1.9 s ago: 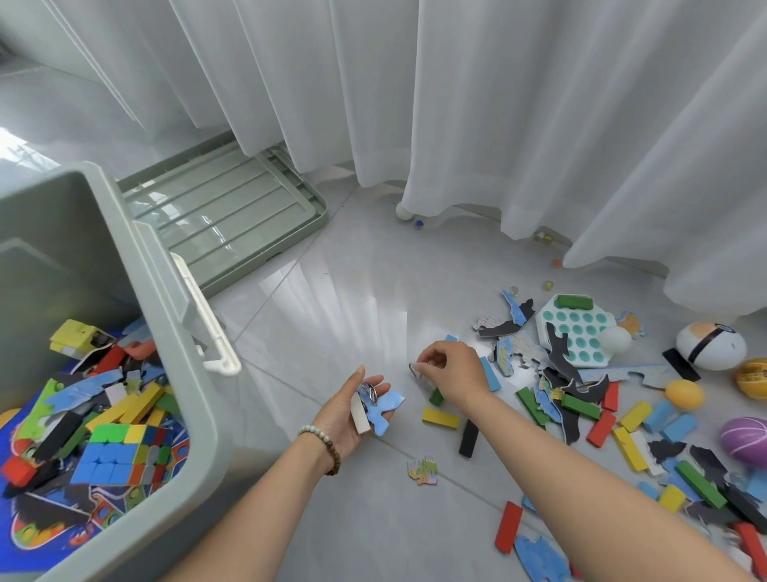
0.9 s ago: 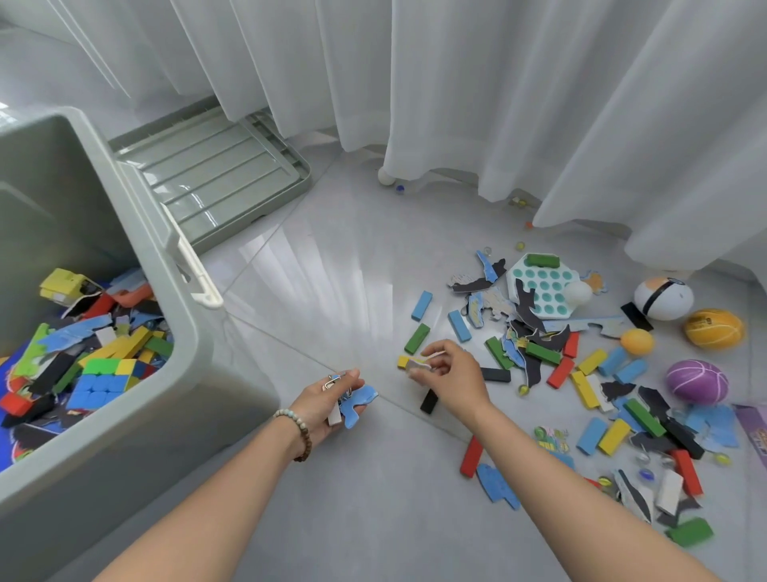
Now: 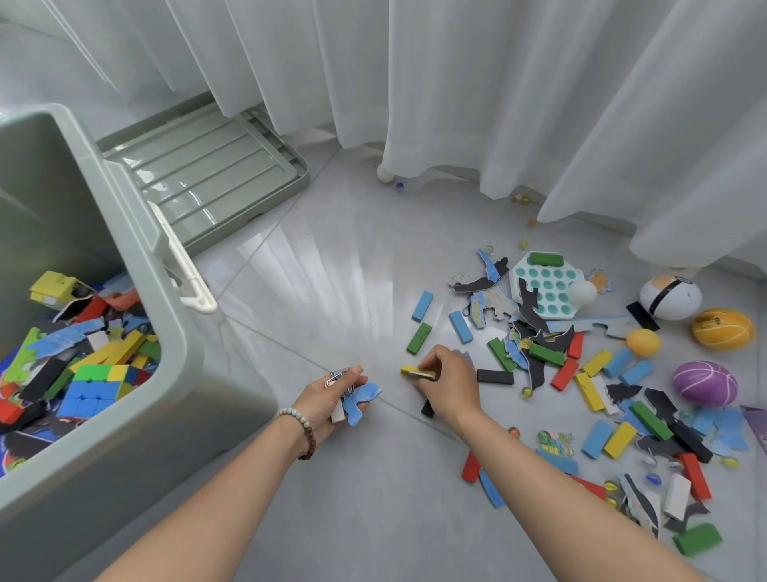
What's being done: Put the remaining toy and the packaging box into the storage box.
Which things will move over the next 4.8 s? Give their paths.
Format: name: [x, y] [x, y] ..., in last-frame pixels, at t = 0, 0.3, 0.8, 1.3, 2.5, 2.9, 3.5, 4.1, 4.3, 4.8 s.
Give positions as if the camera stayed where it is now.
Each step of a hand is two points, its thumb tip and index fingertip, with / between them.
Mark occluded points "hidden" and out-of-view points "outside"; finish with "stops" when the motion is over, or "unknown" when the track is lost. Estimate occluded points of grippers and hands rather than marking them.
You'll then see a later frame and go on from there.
handful of blue and white puzzle pieces: [354, 401] [357, 394] [353, 395] [389, 391] outside hidden hidden hidden hidden hidden
small grey puzzle piece: [424, 373] [429, 331] [421, 344] [448, 360] hidden hidden hidden hidden hidden hidden
yellow wooden block: [413, 371] [412, 324] [421, 347] [432, 356] hidden hidden hidden hidden hidden hidden
green wooden block: [418, 338] [418, 338] [413, 366] [414, 361] outside hidden hidden hidden hidden hidden
black wooden block: [428, 408] [428, 408] [428, 408] [428, 408] [428, 408] [428, 408] [428, 408] [426, 398] [429, 384] [463, 363]
left hand: [362, 367]/[365, 377] [365, 362]/[367, 372] [361, 364]/[364, 373] [395, 365]/[402, 361] outside outside [411, 338]/[388, 310] [435, 414]/[427, 389] [435, 393]/[429, 372] [471, 368]/[459, 357]
right hand: [413, 377]/[420, 369] [407, 333]/[423, 330] [410, 347]/[421, 346] [425, 359]/[434, 362] outside [83, 259]/[113, 261] [533, 368]/[537, 351] [504, 371]/[510, 342] [523, 356]/[532, 328] [515, 373]/[520, 336]

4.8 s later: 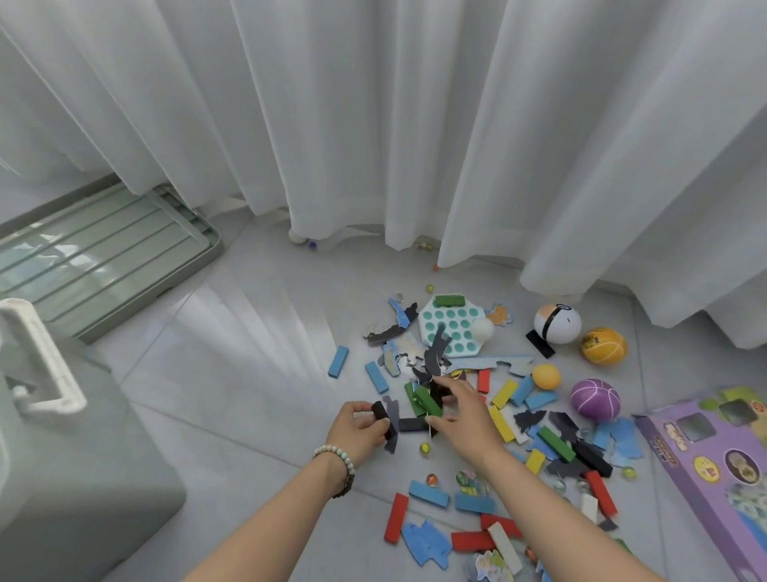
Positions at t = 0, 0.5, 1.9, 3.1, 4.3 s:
black wooden block: [380, 414] [393, 402] [64, 356] hidden hidden
bunch of green blocks and dark puzzle pieces: [423, 401] [418, 405] [107, 354] hidden hidden
red wooden block: [395, 517] [395, 517] [395, 517] [395, 517] [392, 496]
long blue puzzle piece: hidden hidden [298, 315] [302, 360] [302, 360]
left hand: [385, 419]/[375, 409] [400, 408]/[388, 398] [66, 361]/[77, 344] [238, 361]/[236, 315] [397, 501]/[389, 484]
right hand: [428, 417]/[431, 378] [417, 395]/[438, 372] [62, 346]/[82, 359] [393, 389]/[400, 357] [460, 488]/[465, 477]

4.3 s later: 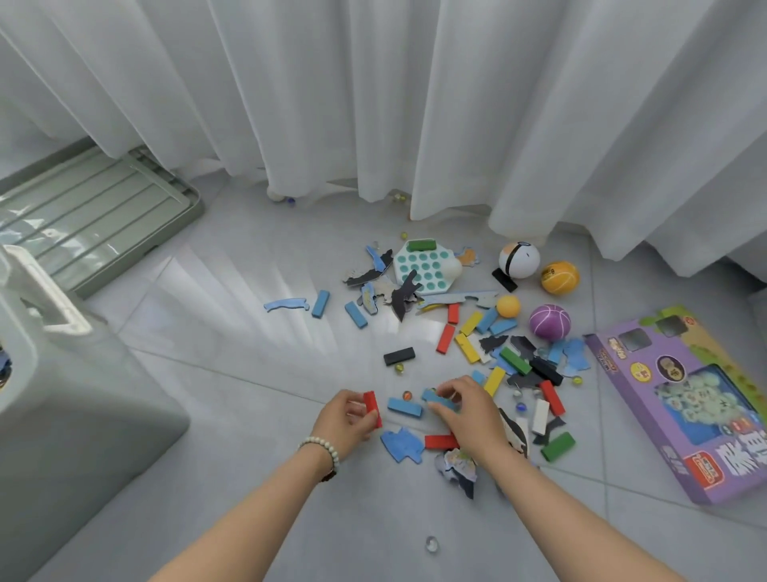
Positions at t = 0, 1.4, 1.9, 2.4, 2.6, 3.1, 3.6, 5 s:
red wooden block: [372, 409] [360, 373] [347, 352] [333, 350] [326, 336] [264, 336] [299, 328] [379, 347]
blue wooden block: [405, 408] [365, 394] [345, 375] [340, 379] [333, 368] [280, 372] [305, 364] [371, 377]
blue wooden block: [439, 400] [368, 400] [347, 366] [345, 372] [338, 362] hidden hidden hidden
black wooden block: [399, 355] [399, 355] [395, 364] [402, 370] [392, 336] [287, 355] [317, 350] [386, 374]
bunch of colored blocks with a long puzzle strip: [477, 322] [477, 322] [477, 322] [477, 322] [477, 322] [477, 322] [473, 317] [436, 341]
left hand: [375, 412]/[368, 400] [342, 361]/[379, 373] [345, 335]/[361, 352] [353, 343]/[359, 351] [347, 334]/[352, 338] [280, 319]/[291, 334] [316, 317]/[323, 333] [399, 339]/[402, 353]
right hand: [429, 398]/[435, 390] [360, 385]/[363, 371] [391, 372]/[389, 347] [398, 368]/[401, 362] [391, 345]/[395, 343] [323, 305]/[325, 309] [438, 333]/[457, 311] [429, 368]/[451, 332]

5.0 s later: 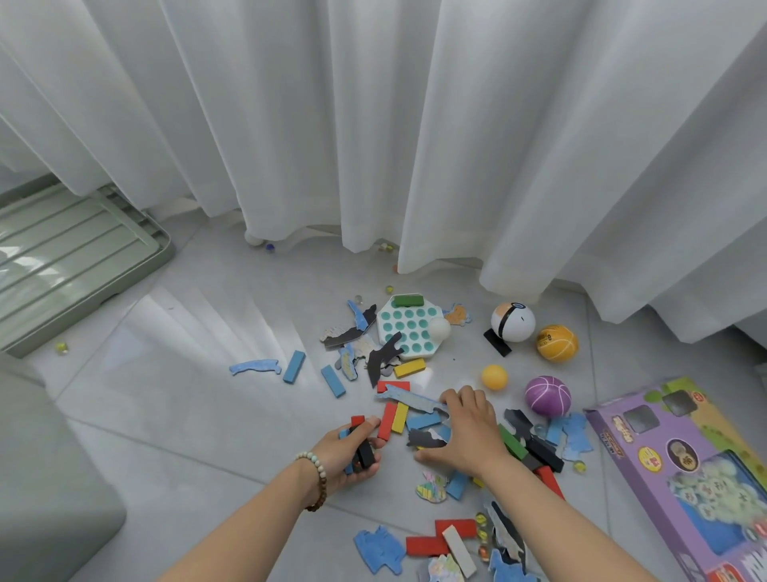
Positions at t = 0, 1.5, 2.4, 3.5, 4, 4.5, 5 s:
red wooden block: [357, 422] [360, 419] [374, 396] hidden hidden hidden hidden
blue wooden block: [348, 456] [353, 460] [360, 435] hidden hidden hidden hidden
black wooden block: [364, 454] [369, 450] [376, 430] hidden hidden hidden hidden
bunch of colored blocks with a long puzzle strip: [422, 416] [438, 389] [416, 380] hidden hidden hidden hidden
left hand: [379, 415]/[383, 429] [383, 413]/[386, 424] [394, 393]/[397, 407] outside outside outside [190, 339]/[132, 314]
right hand: [413, 449]/[438, 404] [421, 400]/[430, 399] [399, 386]/[402, 382] outside outside [206, 330]/[233, 294] [301, 367]/[310, 341]

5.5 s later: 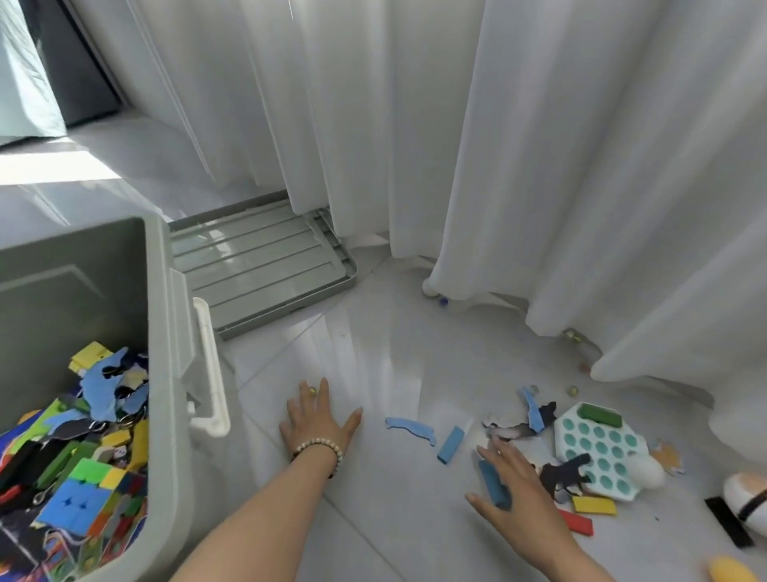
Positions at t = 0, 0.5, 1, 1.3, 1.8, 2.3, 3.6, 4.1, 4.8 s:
yellow-green marble: [312, 391] hidden hidden hidden hidden hidden hidden [402, 477] [420, 480]
long blue puzzle piece: [411, 427] [411, 427] [416, 428] [425, 439] [428, 453] [429, 460] [418, 475] [410, 460] [420, 466]
blue wooden block: [493, 482] [493, 482] [491, 476] [485, 477] [490, 479] [493, 482] [459, 464] [476, 455] [484, 474]
left hand: [358, 405]/[321, 376] [338, 413]/[344, 408] [415, 430]/[402, 414] [419, 443]/[408, 442] [419, 454]/[411, 445] [419, 459]/[412, 454] [414, 473]/[400, 457] [408, 426]/[428, 467] [421, 470]/[445, 457]
right hand: [463, 487]/[476, 435] [468, 491]/[478, 442] [480, 478]/[495, 456] [485, 481]/[503, 445] [488, 485]/[488, 460] [486, 452]/[483, 454] [428, 462]/[435, 457] [432, 448]/[438, 449] [444, 467]/[454, 465]

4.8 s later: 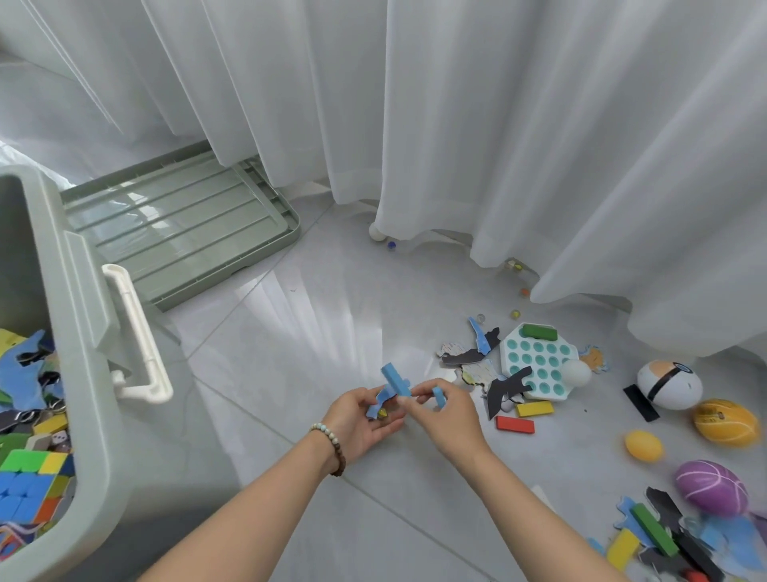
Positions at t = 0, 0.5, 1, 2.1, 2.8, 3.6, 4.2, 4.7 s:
long blue puzzle piece: [380, 401] [426, 394] [433, 416] [454, 408] [491, 418] [495, 412] [490, 378] [463, 353]
blue wooden block: [395, 380] [424, 409] [434, 439] hidden hidden hidden hidden hidden
blue wooden block: [439, 397] [428, 417] [428, 444] [444, 445] [474, 455] [479, 456] hidden hidden
oval blue and grey puzzle piece: hidden [480, 453] [480, 423] [453, 429] [489, 441] hidden hidden hidden
red wooden block: [515, 424] [515, 424] [515, 424] [523, 431] [527, 434] [489, 429] [477, 400] [447, 377]
yellow wooden block: [535, 408] [535, 408] [535, 408] [546, 416] [520, 443] [482, 439] [465, 429] [434, 408]
orange ping-pong ball: [642, 445] [642, 445] [642, 445] [642, 445] [642, 445] [642, 445] [601, 387] [591, 382]
left hand: [381, 404]/[403, 389] [418, 372]/[438, 394] [418, 392]/[442, 413] [459, 413]/[462, 417] [488, 411]/[493, 424] [465, 386]/[507, 417] [490, 375]/[494, 390] [458, 350]/[467, 367]
right hand: [401, 398]/[411, 394] [488, 388]/[485, 378] [465, 428]/[476, 427] [524, 435]/[531, 434] [532, 443]/[537, 433] [492, 443]/[507, 412] [577, 379]/[598, 347] [563, 376]/[565, 367]

